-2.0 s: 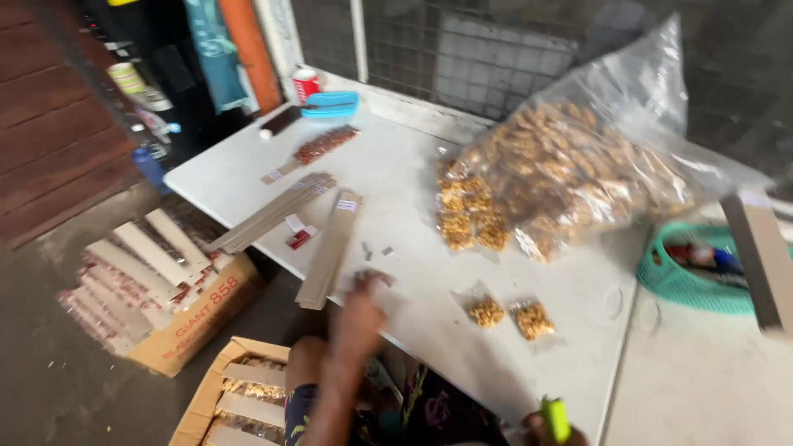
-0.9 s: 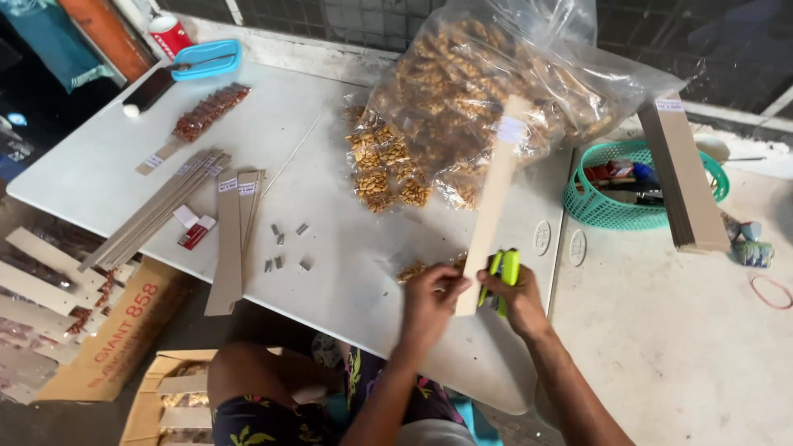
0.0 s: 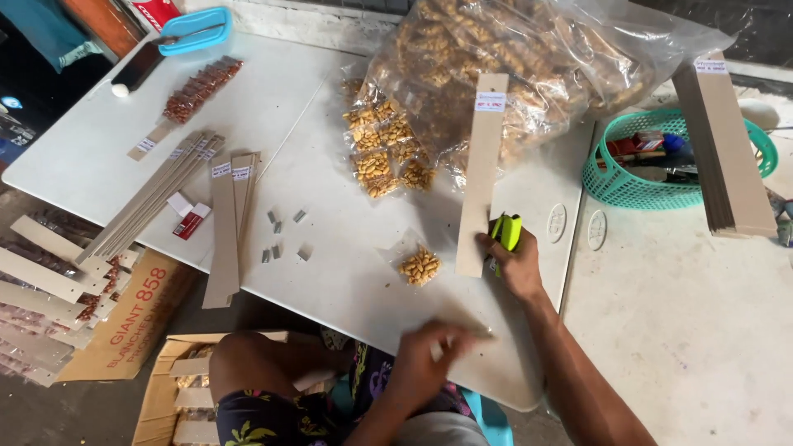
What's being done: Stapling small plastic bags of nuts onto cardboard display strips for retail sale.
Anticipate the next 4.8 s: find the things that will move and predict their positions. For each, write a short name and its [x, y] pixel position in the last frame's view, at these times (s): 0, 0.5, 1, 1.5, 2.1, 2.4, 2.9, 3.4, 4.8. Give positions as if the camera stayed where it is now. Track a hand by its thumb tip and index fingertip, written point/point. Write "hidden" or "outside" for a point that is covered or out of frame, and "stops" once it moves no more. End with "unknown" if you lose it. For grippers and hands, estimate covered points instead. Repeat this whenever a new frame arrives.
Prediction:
lime green stapler: [503, 238] [494, 245] [490, 248] [498, 238] [488, 227] [464, 257] [470, 304] [519, 244] [480, 288]
labeled cardboard strip: [482, 175] [466, 167] [467, 165] [486, 151] [451, 157] [425, 196] [405, 211] stops
small bag of nuts: [470, 317] [465, 287] [461, 290] [467, 290] [461, 293] [447, 295] stops
left hand: [467, 341]/[474, 340] [456, 265]/[448, 260] [454, 269]/[446, 265] [459, 270]/[453, 268] [453, 268]/[448, 264] [444, 264]/[439, 241] [470, 318]/[480, 318] [311, 271]/[317, 261] [422, 284]/[428, 278]
right hand: [481, 237]/[496, 244] [467, 253]/[477, 252] [465, 268]/[473, 258] [498, 204]/[501, 226] [508, 197]/[483, 205] [448, 271]/[459, 249] [469, 241]/[446, 253] [517, 217]/[502, 229] [458, 285]/[451, 284]

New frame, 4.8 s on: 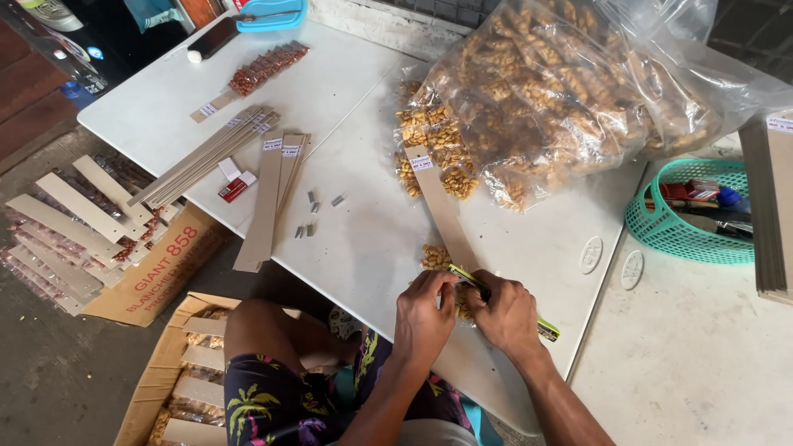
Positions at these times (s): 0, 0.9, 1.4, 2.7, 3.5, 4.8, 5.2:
lime green stapler: [502, 301] [509, 304] [510, 304] [499, 281] [536, 241] [505, 252] [506, 252]
labeled cardboard strip: [441, 216] [441, 216] [441, 216] [441, 216] [441, 216] [472, 172] [481, 165]
small bag of nuts: [434, 256] [434, 256] [434, 256] [434, 256] [442, 262] [475, 288] [476, 288]
left hand: [446, 286]/[454, 280] [453, 288]/[453, 284] [455, 284]/[455, 278] [460, 250]/[468, 229] [452, 226]/[437, 218] [466, 269]/[462, 264] [465, 269]/[461, 260]
right hand: [480, 294]/[474, 292] [470, 297]/[474, 304] [471, 294]/[476, 303] [494, 296]/[504, 311] [515, 239]/[515, 230] [476, 268]/[488, 259] [474, 264]/[487, 257]

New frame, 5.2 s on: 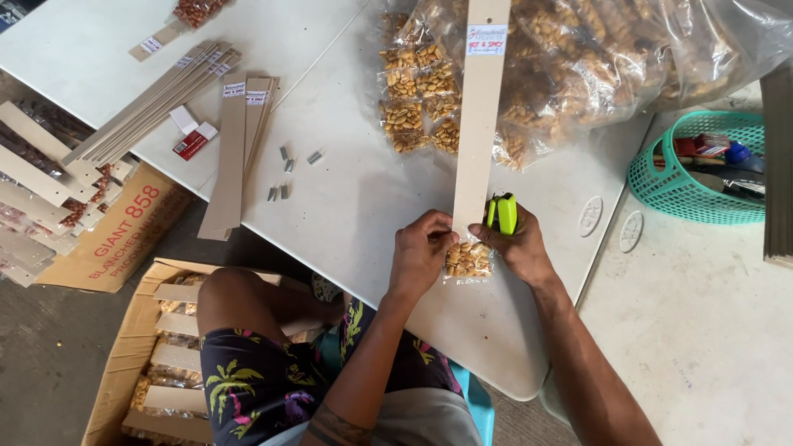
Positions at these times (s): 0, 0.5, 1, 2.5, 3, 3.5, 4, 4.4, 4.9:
lime green stapler: [502, 217] [501, 216] [522, 213] [509, 206] [508, 212] [527, 211] [496, 196] [501, 213] [525, 218]
labeled cardboard strip: [478, 118] [477, 117] [545, 100] [481, 127] [480, 126] [482, 127] [492, 115] [473, 154] [509, 145]
small bag of nuts: [468, 270] [468, 268] hidden [470, 267] [465, 271] [464, 269] [466, 283] [467, 293] [470, 286]
small bag of nuts: [468, 255] [468, 255] [479, 259] [470, 252] [465, 259] [466, 257] [467, 270] [467, 279] [475, 275]
small bag of nuts: hidden hidden hidden [425, 291] [466, 243] [470, 243] [469, 250] [467, 268] [481, 264]
bunch of small nut bags: [416, 97] [416, 97] [416, 97] [416, 97] [416, 97] [416, 97] [416, 97] [421, 105] [429, 189]
left hand: [457, 235]/[453, 225] [460, 236]/[453, 228] [471, 238]/[471, 230] [416, 269]/[413, 257] [459, 224]/[451, 210] [460, 224]/[455, 217] [461, 229]/[459, 220] [428, 63]/[394, 23] [451, 203]/[431, 148]
right hand: [467, 229]/[481, 222] [466, 230]/[482, 221] [549, 182]/[527, 189] [476, 210]/[493, 207] [470, 220]/[491, 206] [519, 186]/[520, 191] [513, 156]/[494, 166] [472, 221]/[487, 205] [497, 218]/[510, 219]

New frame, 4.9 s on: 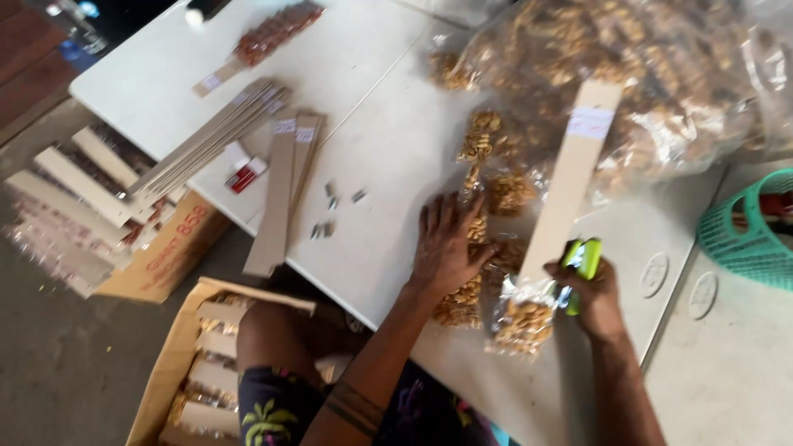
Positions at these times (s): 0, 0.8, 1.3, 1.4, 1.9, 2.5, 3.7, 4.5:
lime green stapler: [579, 269] [574, 286] [571, 289] [573, 286] [571, 289] [611, 284] [567, 271] [568, 269]
labeled cardboard strip: [566, 196] [553, 220] [539, 220] [546, 212] [542, 214] [560, 201] [545, 220] [540, 209]
small bag of nuts: [517, 339] [523, 362] [522, 366] [520, 361] [521, 367] [518, 363] [517, 362] [513, 358]
small bag of nuts: [523, 327] [527, 348] [522, 349] [522, 344] [524, 352] [523, 347] [519, 348] [516, 345]
small bag of nuts: [528, 313] [530, 333] [523, 332] [524, 327] [527, 337] [527, 333] [522, 333] [518, 332]
small bag of nuts: hidden [486, 328] [523, 308] [524, 308] [530, 317] [531, 317] [525, 314] [520, 319]
small bag of nuts: hidden hidden hidden hidden hidden hidden [466, 326] [524, 301]
left hand: [498, 248]/[480, 191] [476, 318]/[479, 311] [528, 263]/[513, 277] [504, 251]/[499, 262] [524, 294]/[513, 284] [521, 298]/[519, 293] [472, 301]/[481, 278] [518, 270]/[512, 259]
right hand: [547, 266]/[561, 268] [534, 285]/[555, 284] [526, 293]/[538, 276] [531, 292]/[543, 276] [529, 295]/[543, 280] [641, 257]/[608, 261] [520, 273]/[540, 263] [538, 258]/[545, 255]

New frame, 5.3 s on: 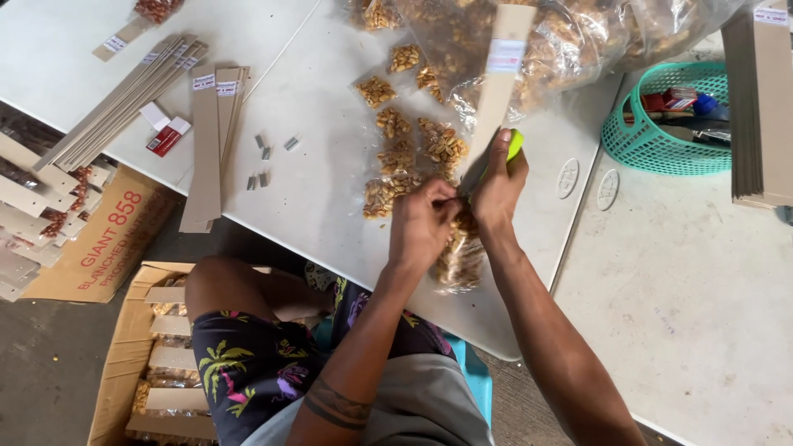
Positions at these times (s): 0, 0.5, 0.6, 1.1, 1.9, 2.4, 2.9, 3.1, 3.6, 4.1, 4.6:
lime green stapler: [498, 159] [556, 194] [570, 197] [502, 188] [524, 188] [535, 162] [517, 168] [521, 172] [525, 177] [533, 175] [557, 149]
labeled cardboard strip: [487, 124] [529, 135] [530, 142] [466, 174] [490, 153] [505, 145] [492, 155] [495, 161] [495, 160] [502, 160] [510, 159]
small bag of nuts: [456, 278] [491, 321] [499, 332] [485, 302] [480, 293] [478, 291] [486, 297] stops
small bag of nuts: [462, 223] [503, 269] [521, 279] [479, 243] [484, 238] [487, 237] [490, 237] [489, 237] [488, 248] stops
small bag of nuts: hidden hidden hidden [404, 251] [484, 220] [490, 221] [490, 220] [490, 221] [491, 225] [493, 229] [497, 229]
small bag of nuts: hidden hidden hidden hidden [377, 200] [377, 200] [377, 200] [376, 201] [480, 217] [494, 209] [501, 210]
small bag of nuts: hidden [432, 219] [430, 222] [433, 255] stops
left hand: [458, 204]/[455, 195] [431, 264]/[430, 229] [423, 310]/[421, 253] [400, 306]/[413, 271] [478, 195]/[470, 184] [483, 195]/[479, 189] [468, 186]/[448, 170] [359, 208]/[341, 200] [477, 186]/[477, 177] [491, 184]/[484, 175] [498, 187]/[490, 181]
right hand: [501, 129]/[484, 150] [516, 203]/[543, 200] [529, 199]/[549, 189] [468, 190]/[484, 172] [491, 184]/[510, 173] [557, 125]/[533, 139] [480, 172]/[492, 159] [491, 181]/[501, 160] [524, 154]/[514, 158] [503, 179]/[517, 160] [592, 113]/[562, 127]

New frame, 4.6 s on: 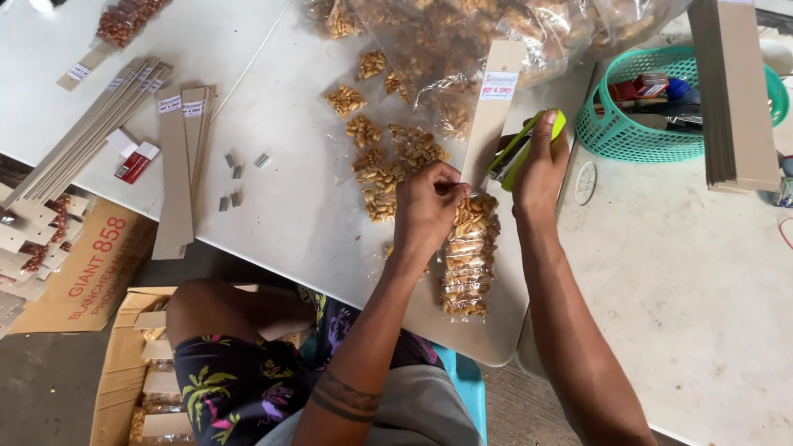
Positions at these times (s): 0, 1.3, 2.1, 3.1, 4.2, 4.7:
lime green stapler: [525, 147] [506, 167] [521, 161] [516, 144] [508, 170] [505, 167]
labeled cardboard strip: [480, 161] [467, 167] [473, 166] [480, 163] [473, 183] [470, 184]
small bag of nuts: [465, 305] [469, 308] [465, 312] [467, 312] [465, 321] [466, 322]
small bag of nuts: [466, 291] [469, 295] [467, 298] [470, 298] [466, 307] [467, 309]
small bag of nuts: [467, 278] [469, 281] [468, 285] [471, 283] [468, 294] [467, 295]
small bag of nuts: [468, 264] [470, 266] [468, 270] [472, 268] [469, 280] [467, 280]
small bag of nuts: [470, 249] [470, 250] [469, 254] [473, 253] [469, 265] [467, 265]
small bag of nuts: [472, 233] [469, 233] [469, 237] [473, 238] [471, 250] [467, 248]
small bag of nuts: [476, 213] [468, 212] [471, 221] [475, 223] [471, 235] [467, 231]
small bag of nuts: hidden [381, 183] [471, 202] [476, 206] [473, 217] [467, 216]
small bag of nuts: hidden hidden hidden hidden [411, 208] [472, 191]
left hand: [469, 190]/[461, 185] [376, 189]/[376, 182] [466, 179]/[458, 170] [472, 175]/[465, 163] [481, 196]/[478, 204] [468, 148]/[447, 145]
right hand: [555, 109]/[529, 125] [479, 161]/[492, 151] [506, 136]/[509, 142] [499, 102]/[487, 122] [513, 141]/[494, 152] [474, 164]/[490, 155]

